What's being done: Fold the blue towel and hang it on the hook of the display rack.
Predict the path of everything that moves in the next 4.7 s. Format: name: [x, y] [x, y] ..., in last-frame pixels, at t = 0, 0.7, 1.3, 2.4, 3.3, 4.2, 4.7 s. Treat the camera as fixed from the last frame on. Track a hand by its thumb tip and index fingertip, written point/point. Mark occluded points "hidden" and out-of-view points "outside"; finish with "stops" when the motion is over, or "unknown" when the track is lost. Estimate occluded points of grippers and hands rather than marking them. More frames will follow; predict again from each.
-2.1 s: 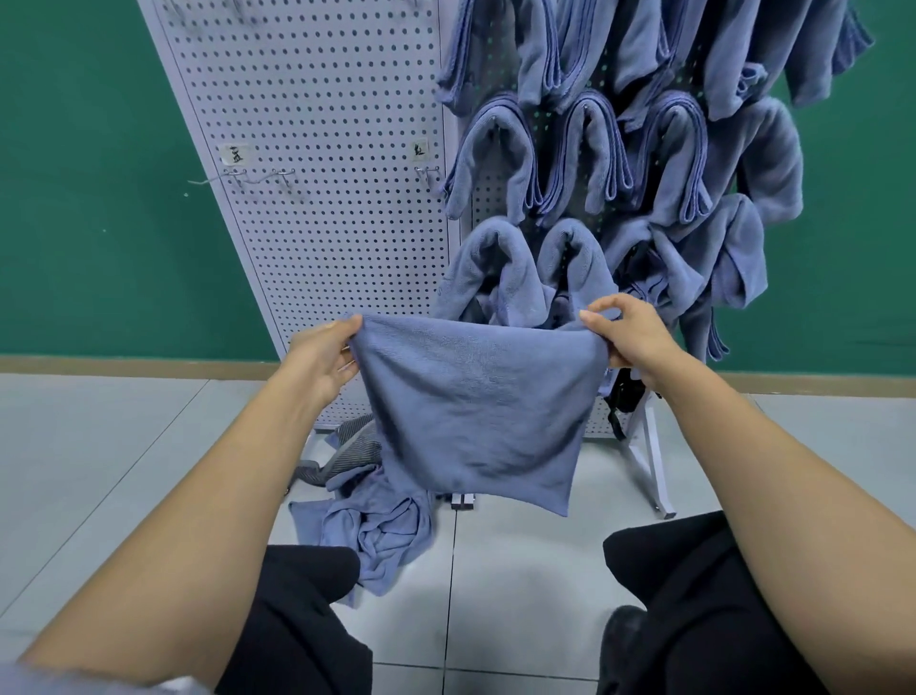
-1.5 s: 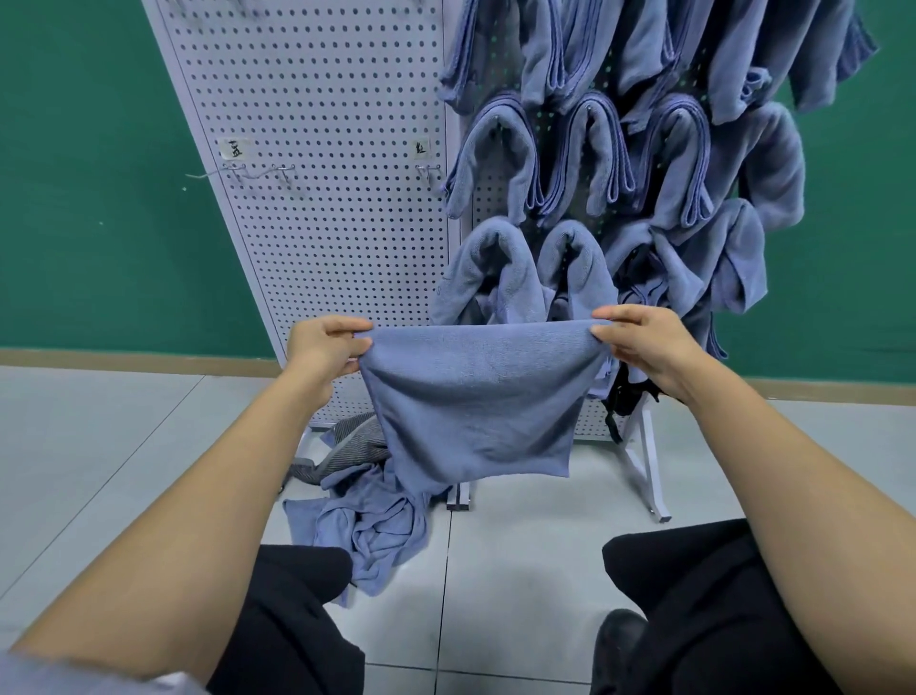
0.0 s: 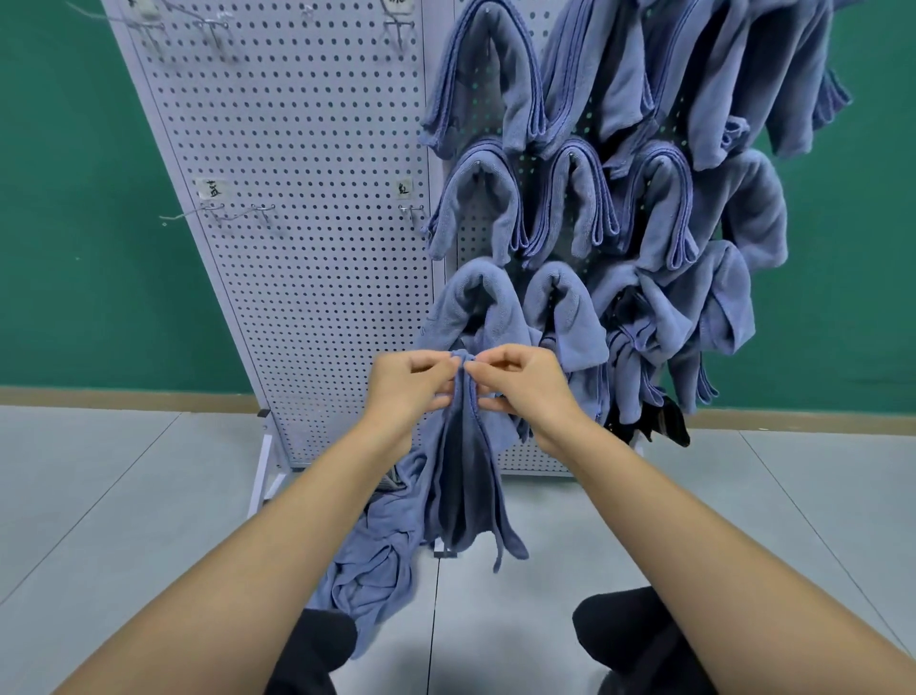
blue towel: [465, 459] [469, 439] [512, 369] [529, 279] [532, 216] outside outside
left hand: [455, 357]/[463, 358] [451, 359]/[463, 347] [461, 433]/[458, 459] [357, 265]/[380, 254] [577, 290]/[482, 232] outside outside
right hand: [468, 363]/[467, 367] [471, 381]/[492, 377] [500, 239]/[533, 254] [705, 255]/[692, 258] [528, 115]/[523, 121] outside outside

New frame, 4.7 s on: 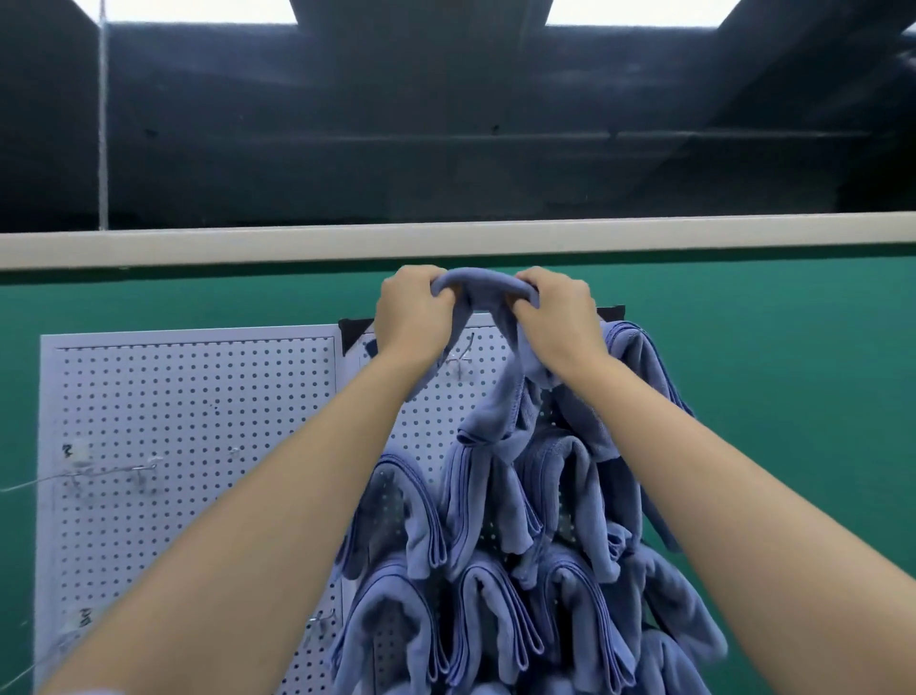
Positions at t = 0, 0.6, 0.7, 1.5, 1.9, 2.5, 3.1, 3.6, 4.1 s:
blue towel: [484, 291] [477, 356] [478, 360] hidden hidden hidden hidden outside outside
left hand: [433, 294]/[444, 309] [461, 391]/[454, 342] [466, 389]/[449, 346] outside outside outside outside outside outside
right hand: [525, 298]/[512, 289] [504, 392]/[491, 371] [498, 398]/[498, 351] outside outside outside outside outside outside

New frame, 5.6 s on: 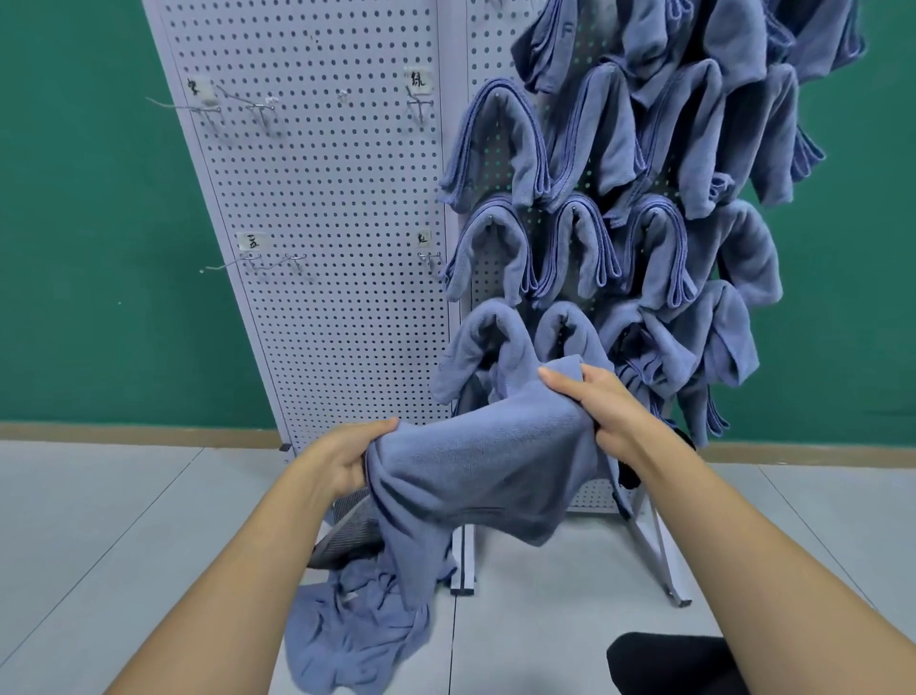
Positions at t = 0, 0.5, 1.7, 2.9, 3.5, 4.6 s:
blue towel: [484, 466] [469, 529] [480, 474] [480, 482] [473, 511] [479, 504]
left hand: [403, 424]/[407, 438] [386, 424]/[389, 442] [369, 394]/[373, 402] [363, 416]/[368, 425] [372, 414]/[375, 417] [457, 399]/[465, 396]
right hand: [538, 368]/[534, 375] [553, 388]/[552, 396] [595, 372]/[596, 371] [588, 407]/[585, 403] [566, 408]/[566, 408] [490, 411]/[468, 399]

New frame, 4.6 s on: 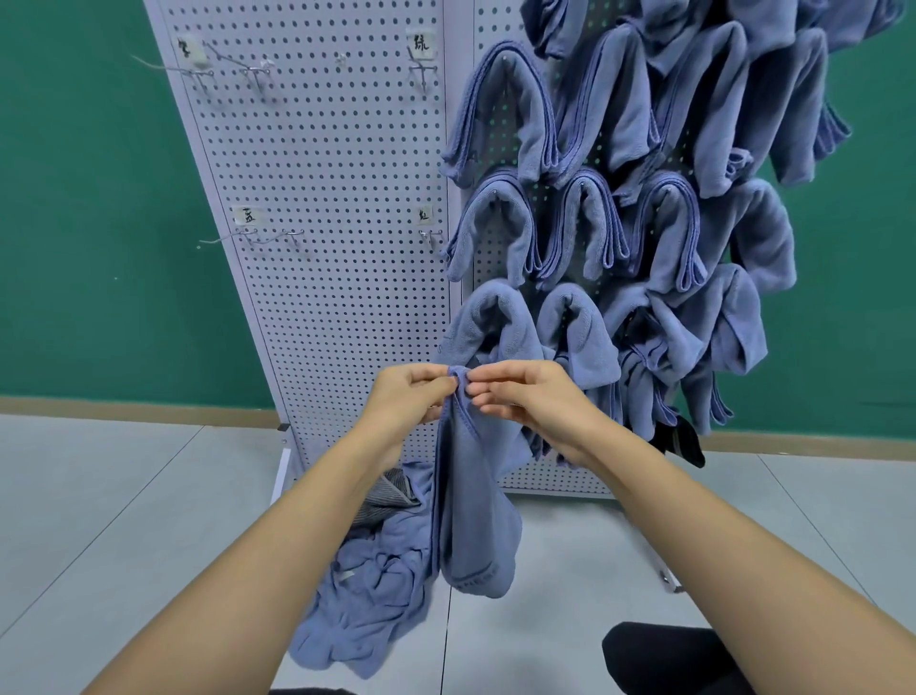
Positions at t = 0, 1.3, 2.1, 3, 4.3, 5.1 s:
blue towel: [475, 487] [499, 339] [506, 318] [535, 232] outside outside
left hand: [456, 380]/[464, 377] [437, 438]/[478, 468] [349, 317]/[367, 303] [586, 245]/[501, 198] outside outside
right hand: [489, 393]/[467, 380] [570, 173]/[604, 205] [672, 248]/[674, 250] [545, 72]/[539, 90] outside outside

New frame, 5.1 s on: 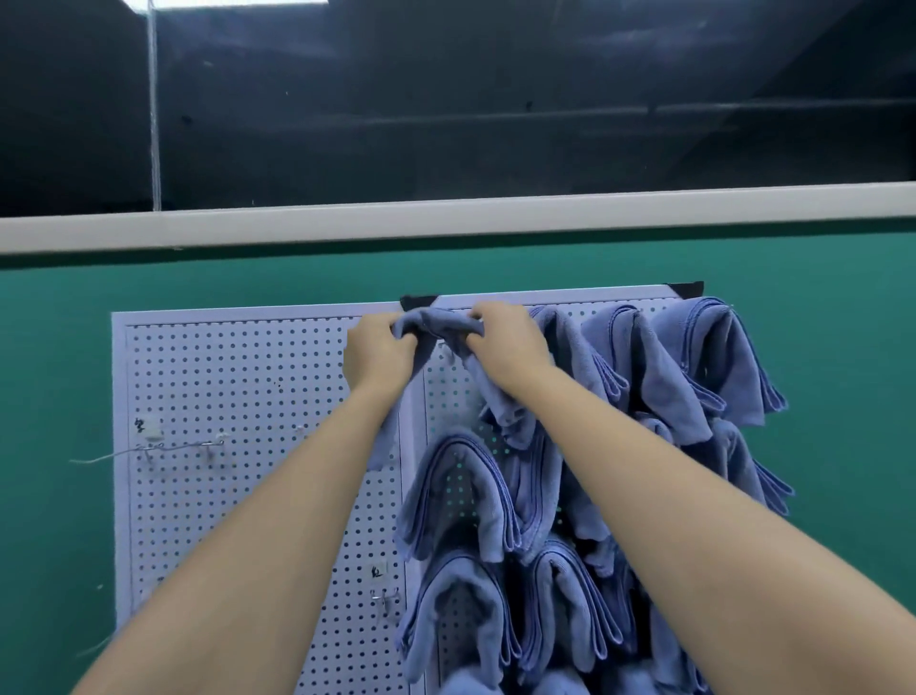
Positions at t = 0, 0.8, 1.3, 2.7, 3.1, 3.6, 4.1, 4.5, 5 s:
blue towel: [438, 327] [387, 526] stops
left hand: [399, 339]/[405, 349] [426, 465]/[413, 436] outside outside outside outside outside outside outside
right hand: [481, 332]/[472, 330] [474, 490]/[466, 450] outside outside outside outside outside outside outside

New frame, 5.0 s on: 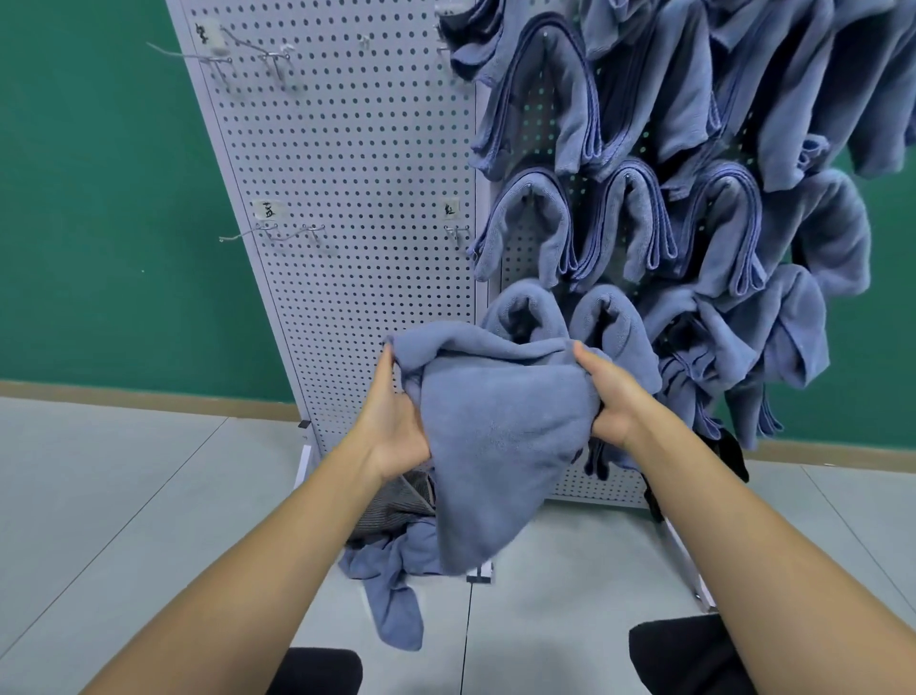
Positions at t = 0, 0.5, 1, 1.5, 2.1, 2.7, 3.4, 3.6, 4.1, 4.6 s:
blue towel: [494, 430] [484, 433] [472, 462] [499, 476] [436, 460] [458, 447] [490, 455] [486, 456] [461, 467] [450, 465]
left hand: [406, 336]/[468, 365] [409, 374]/[416, 370] [377, 389]/[390, 358] [392, 493]/[389, 487] [344, 360]/[362, 368] [367, 368]/[363, 365] [431, 370]/[424, 363] [399, 368]/[392, 365] [350, 394]/[350, 374] [328, 397]/[327, 404]
right hand: [564, 339]/[551, 356] [570, 339]/[558, 355] [575, 341]/[570, 355] [569, 326]/[560, 346] [556, 361]/[551, 376] [598, 342]/[594, 336] [603, 355]/[598, 352] [607, 358]/[602, 354] [586, 366]/[582, 354] [578, 387]/[580, 388]

